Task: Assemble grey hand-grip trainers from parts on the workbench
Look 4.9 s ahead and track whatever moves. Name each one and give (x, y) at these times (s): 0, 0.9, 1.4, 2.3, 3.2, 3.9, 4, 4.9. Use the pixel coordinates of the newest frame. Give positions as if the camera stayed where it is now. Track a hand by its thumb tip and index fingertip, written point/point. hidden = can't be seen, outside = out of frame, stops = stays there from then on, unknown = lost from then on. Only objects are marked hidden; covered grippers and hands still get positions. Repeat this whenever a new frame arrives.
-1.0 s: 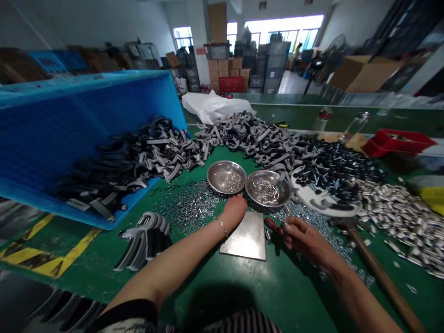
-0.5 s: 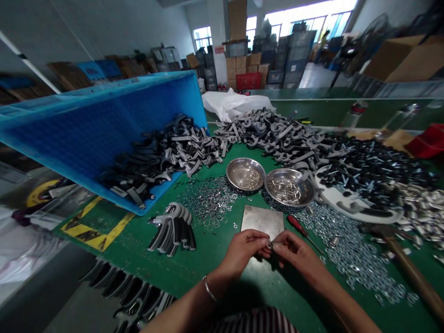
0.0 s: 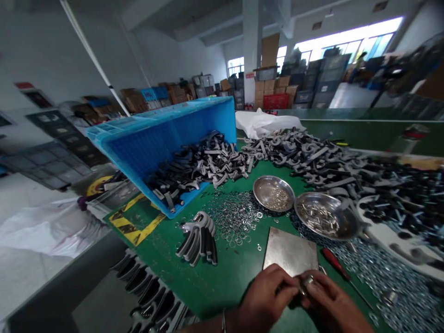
short grey grip handle: hidden (242, 194) (285, 290) (299, 322) (303, 237) (290, 249) (291, 266) (269, 276)
metal coil spring: (306, 282) (311, 265) (317, 296) outside outside (336, 283) (323, 283) (293, 292)
left hand: (301, 294)/(301, 292) (238, 197)/(247, 192) (289, 311)/(296, 276) (299, 308)/(310, 311) (298, 237)/(299, 238) (304, 254)/(303, 252) (310, 276)/(305, 276) (282, 285)/(281, 276)
right hand: (309, 283)/(301, 281) (313, 264)/(310, 263) (325, 297)/(318, 294) outside outside (344, 291)/(337, 289) (331, 283)/(324, 280) (297, 288)/(292, 290)

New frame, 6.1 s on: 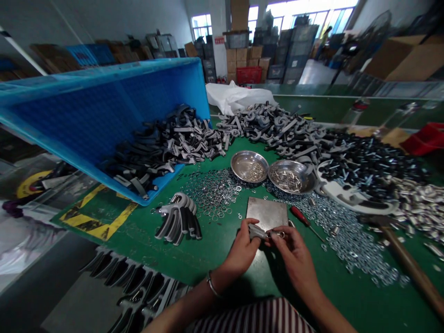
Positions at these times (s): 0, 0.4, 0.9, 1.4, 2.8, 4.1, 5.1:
short grey grip handle: (256, 232) (252, 252) (217, 239) (237, 219) (261, 211) (261, 230) (260, 236)
metal coil spring: (278, 235) (266, 244) (212, 227) (234, 212) (252, 200) (260, 221) (261, 229)
left hand: (258, 239)/(257, 223) (259, 267)/(260, 247) (217, 228)/(221, 235) (240, 213)/(243, 214) (263, 198)/(266, 208) (266, 223)/(264, 228) (268, 231)/(264, 236)
right hand: (273, 234)/(274, 231) (262, 241)/(261, 241) (226, 212)/(229, 217) (251, 220)/(245, 220) (358, 182)/(357, 188) (271, 235)/(271, 254) (268, 241)/(264, 257)

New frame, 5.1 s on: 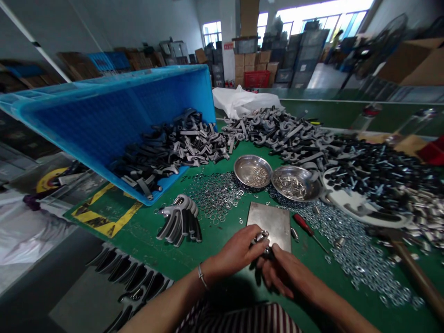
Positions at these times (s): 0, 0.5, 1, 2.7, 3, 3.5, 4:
wooden-handled hammer: (415, 269) (415, 269) (415, 269) hidden (327, 254) (320, 244) (314, 233)
short grey grip handle: (259, 244) (266, 238) (274, 247) (269, 218) (268, 220) (269, 224) (266, 221)
metal coil spring: (261, 237) (265, 231) (272, 242) (279, 215) (277, 216) stops
left hand: (268, 240)/(264, 244) (270, 236)/(275, 236) (277, 241)/(279, 244) (266, 208)/(267, 208) (269, 209)/(266, 212) (277, 224)/(270, 211) (273, 238)/(265, 203)
right hand: (268, 250)/(263, 266) (276, 241)/(274, 258) (283, 248)/(276, 268) unknown

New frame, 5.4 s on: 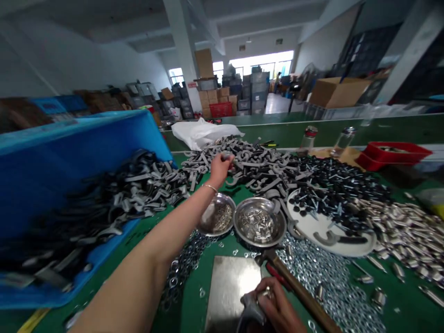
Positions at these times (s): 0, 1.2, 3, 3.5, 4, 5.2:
wooden-handled hammer: (300, 292) (300, 292) (300, 292) (300, 292) outside outside
short grey grip handle: (250, 310) outside (227, 323) (227, 323) (227, 322) (215, 328)
long hooked grey grip handle: (227, 158) outside (236, 308) (238, 307) (237, 312) (228, 308)
metal coil spring: (266, 295) outside (240, 292) (242, 291) (239, 294) (239, 294)
left hand: (232, 157)/(232, 159) outside unknown
right hand: (261, 293)/(257, 293) outside (254, 252)/(255, 252) (248, 277)/(251, 283) (279, 279)/(287, 276) outside

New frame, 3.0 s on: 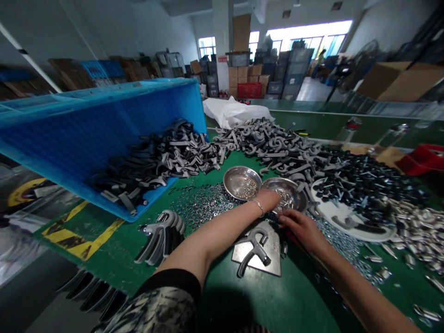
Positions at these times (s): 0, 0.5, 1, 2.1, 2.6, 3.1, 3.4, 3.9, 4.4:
wooden-handled hammer: (330, 266) (330, 266) (333, 278) (317, 283) stops
red-handled screwdriver: (297, 243) (297, 243) (297, 243) (297, 243) (298, 233) (267, 222) (262, 229) (269, 221) (253, 225)
short grey grip handle: (250, 255) (250, 255) (250, 255) (243, 255) (242, 251) (243, 247) stops
metal coil spring: (264, 239) (264, 239) (263, 240) (266, 237) (248, 230) stops
right hand: (281, 213)/(279, 215) (270, 231)/(271, 237) (294, 240)/(302, 239) (315, 276)/(311, 285) (300, 240)/(303, 241) (261, 222)/(265, 224) (254, 230)/(258, 231) (265, 221)/(265, 222) (250, 230)/(252, 230)

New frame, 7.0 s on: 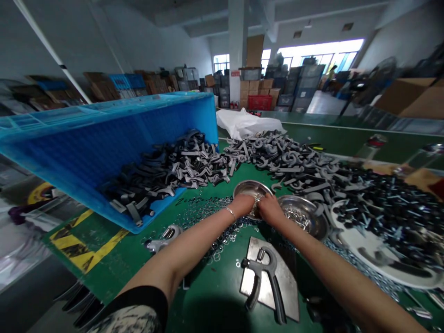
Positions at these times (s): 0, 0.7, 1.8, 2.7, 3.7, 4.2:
wooden-handled hammer: (332, 321) (332, 321) (332, 321) outside outside (322, 312)
left hand: (258, 207)/(256, 202) (258, 212)/(257, 214) (263, 263)/(260, 264) (258, 283)/(269, 269) (253, 259)/(262, 253) (259, 212)/(262, 213)
right hand: (259, 208)/(259, 209) (275, 265)/(277, 270) (268, 271)/(267, 270) (321, 323)/(303, 297) outside (323, 317)/(316, 314)

